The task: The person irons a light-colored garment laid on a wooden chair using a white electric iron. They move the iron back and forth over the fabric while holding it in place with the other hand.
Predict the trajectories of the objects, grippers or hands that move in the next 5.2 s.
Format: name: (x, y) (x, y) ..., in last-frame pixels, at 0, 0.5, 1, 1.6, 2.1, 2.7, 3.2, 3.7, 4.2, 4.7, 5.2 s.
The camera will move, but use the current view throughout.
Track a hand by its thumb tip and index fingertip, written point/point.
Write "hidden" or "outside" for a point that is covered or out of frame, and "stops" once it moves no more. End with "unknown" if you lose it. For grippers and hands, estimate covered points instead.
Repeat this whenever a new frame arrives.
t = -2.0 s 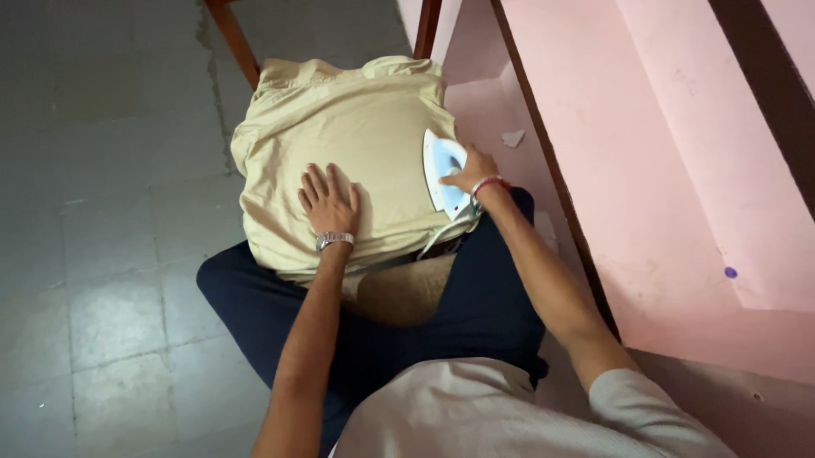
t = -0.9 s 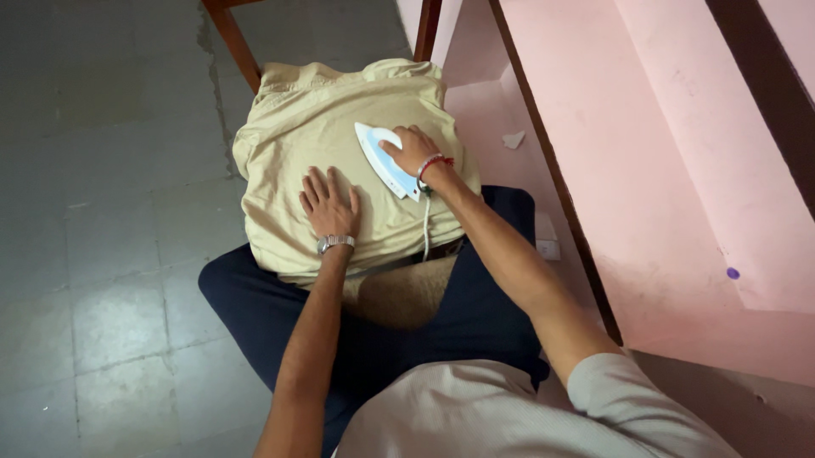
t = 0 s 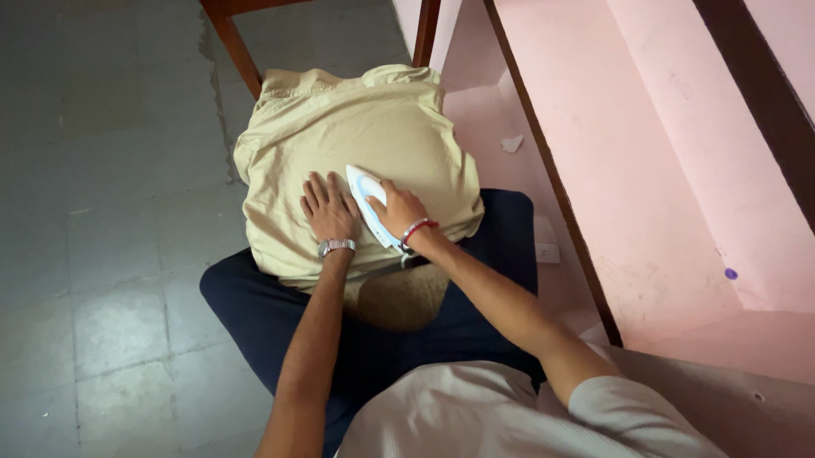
white and blue electric iron: (374, 207) (391, 167) (426, 150) (431, 183) (444, 153) (412, 212) (396, 157) (381, 199) (386, 157) (389, 204) (406, 159)
right hand: (369, 199)/(382, 187) (386, 149)/(398, 142) (423, 125)/(436, 122) (431, 163)/(443, 162) (445, 127)/(453, 131) (413, 208)/(415, 192) (389, 139)/(401, 134) (377, 191)/(386, 178) (380, 138)/(391, 135) (383, 197)/(394, 184) (401, 139)/(413, 138)

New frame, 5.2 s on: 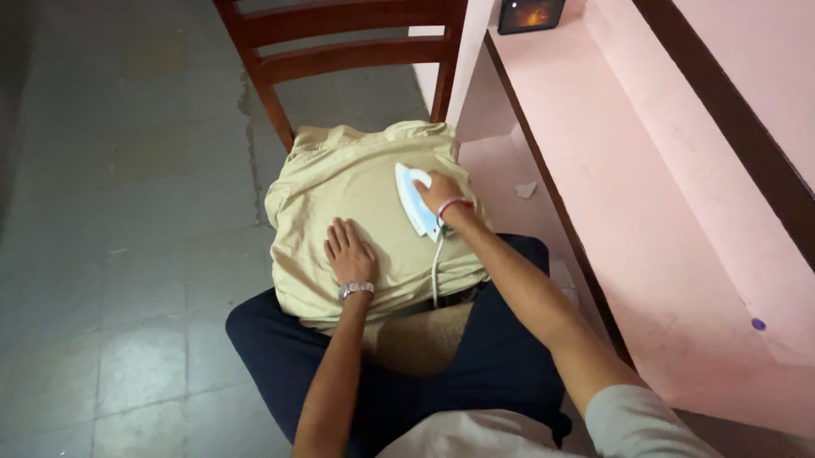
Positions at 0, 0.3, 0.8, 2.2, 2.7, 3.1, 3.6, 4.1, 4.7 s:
white and blue electric iron: (419, 200) (428, 191) (444, 242) (374, 210) (437, 186) (456, 213) (417, 240) (398, 244) (393, 237)
left hand: (362, 241)/(345, 219) (361, 241)/(346, 219) (362, 241)/(345, 219) (359, 240)/(343, 220) (360, 241)/(341, 219) (360, 240)/(341, 219) (359, 239)/(341, 217) (367, 240)/(348, 221) (421, 237)/(393, 210)
right hand: (414, 181)/(426, 180) (425, 172)/(437, 171) (441, 229)/(454, 227) (365, 195)/(378, 190) (435, 165)/(449, 168) (458, 194)/(469, 195) (412, 228)/(425, 220) (390, 233)/(408, 220) (412, 222)/(408, 218)

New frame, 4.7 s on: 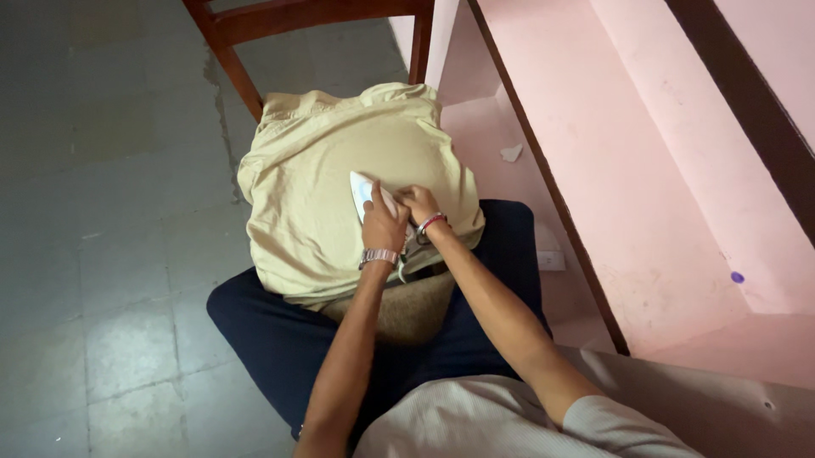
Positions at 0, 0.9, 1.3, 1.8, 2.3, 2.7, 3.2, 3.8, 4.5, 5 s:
white and blue electric iron: (376, 207) (321, 206) (315, 240) (328, 221) (318, 216) (349, 228) (332, 185) (361, 227) (352, 199) (377, 228)
left hand: (403, 205)/(373, 180) (308, 202)/(300, 172) (308, 233)/(294, 204) (319, 217)/(310, 190) (312, 211)/(304, 182) (349, 224)/(345, 193) (329, 171)/(313, 154) (365, 225)/(358, 198) (352, 190)/(342, 167) (387, 225)/(383, 199)
right hand: (395, 192)/(391, 188) (398, 199)/(411, 169) stops

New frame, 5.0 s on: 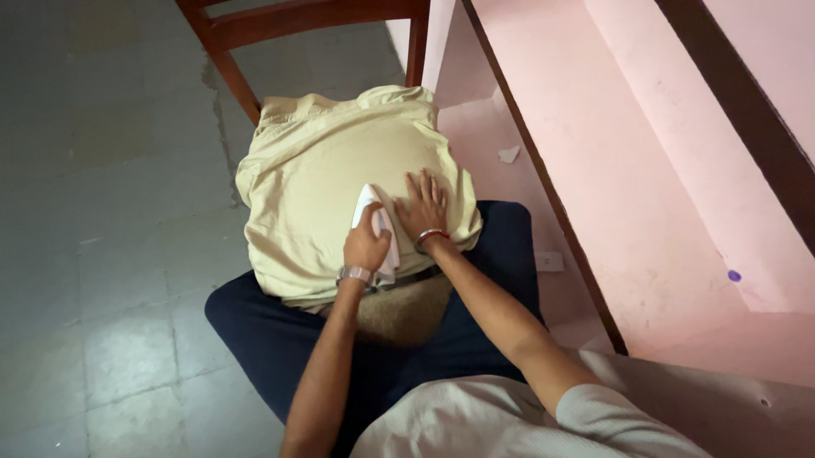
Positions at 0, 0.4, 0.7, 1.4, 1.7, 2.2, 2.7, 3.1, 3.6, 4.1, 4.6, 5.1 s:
white and blue electric iron: (376, 233) (365, 192) (330, 200) (347, 235) (330, 197) (346, 226) (379, 207) (388, 196) (381, 197) (377, 199) (368, 207) (422, 187)
left hand: (386, 230)/(381, 204) (366, 181)/(360, 159) (325, 189)/(315, 168) (347, 231)/(340, 204) (324, 186)/(317, 164) (348, 213)/(341, 195) (387, 187)/(375, 170) (376, 165)/(370, 152) (330, 212)/(322, 197) (330, 218)/(319, 195) stops
right hand: (396, 201)/(409, 173) (395, 200)/(408, 173) (394, 201)/(407, 173) (395, 201)/(407, 172) (394, 199)/(408, 172) (395, 200)/(407, 171) (397, 196)/(409, 170) (411, 191)/(408, 175) (412, 185)/(410, 174) (365, 187)/(376, 159) (371, 209)/(377, 188) (418, 186)/(432, 167)

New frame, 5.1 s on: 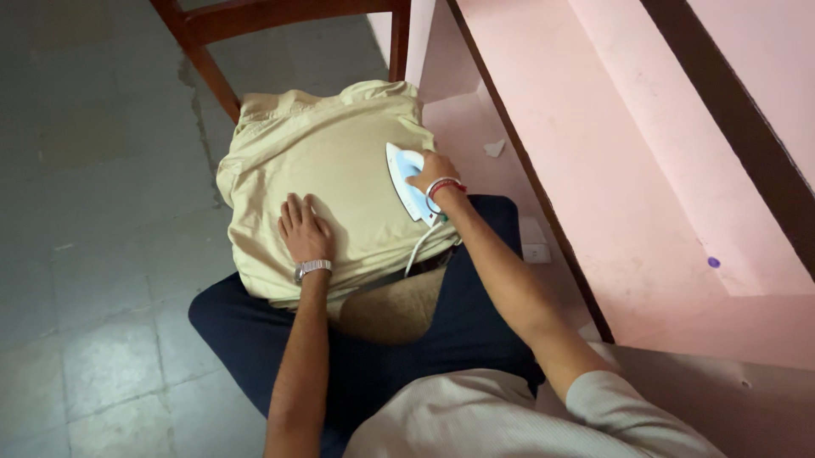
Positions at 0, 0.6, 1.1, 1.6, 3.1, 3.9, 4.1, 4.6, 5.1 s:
white and blue electric iron: (411, 182) (357, 223) (394, 200) (408, 202) (359, 207) (359, 178) (372, 162) (394, 169) (368, 214)
right hand: (407, 180)/(421, 161) (359, 233)/(366, 205) (394, 203)/(406, 181) (410, 205)/(415, 184) (359, 208)/(367, 191) (352, 169)/(366, 161) (366, 150)/(381, 142) (386, 157)/(403, 149) (365, 215)/(380, 199)

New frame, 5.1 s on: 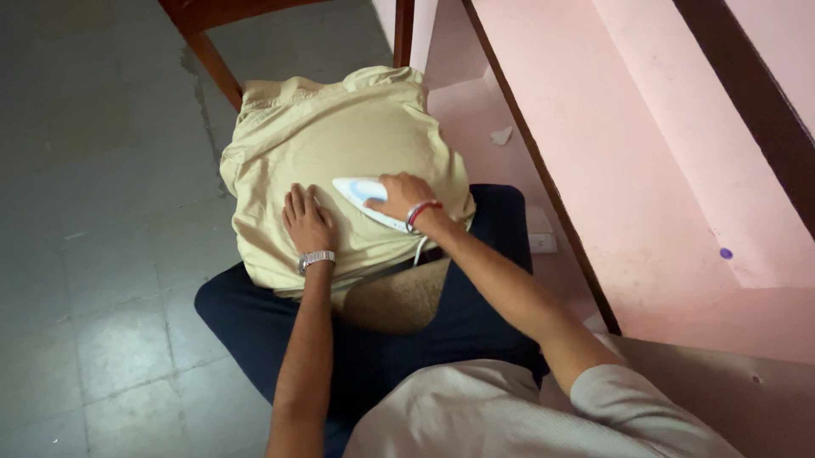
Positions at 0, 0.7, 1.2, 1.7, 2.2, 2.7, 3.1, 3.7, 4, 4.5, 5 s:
white and blue electric iron: (372, 204) (370, 213) (368, 211) (360, 190) (398, 172) (369, 172) (360, 173) (379, 170) (354, 200) (376, 183) (370, 182)
right hand: (369, 204)/(384, 188) (361, 220)/(382, 213) (360, 207)/(381, 200) (350, 185)/(359, 182) (400, 157)/(401, 164) (369, 186)/(371, 176) (364, 170)/(364, 168) (379, 162)/(385, 154) (354, 195)/(365, 187) (371, 173)/(383, 169) (367, 170)/(376, 165)

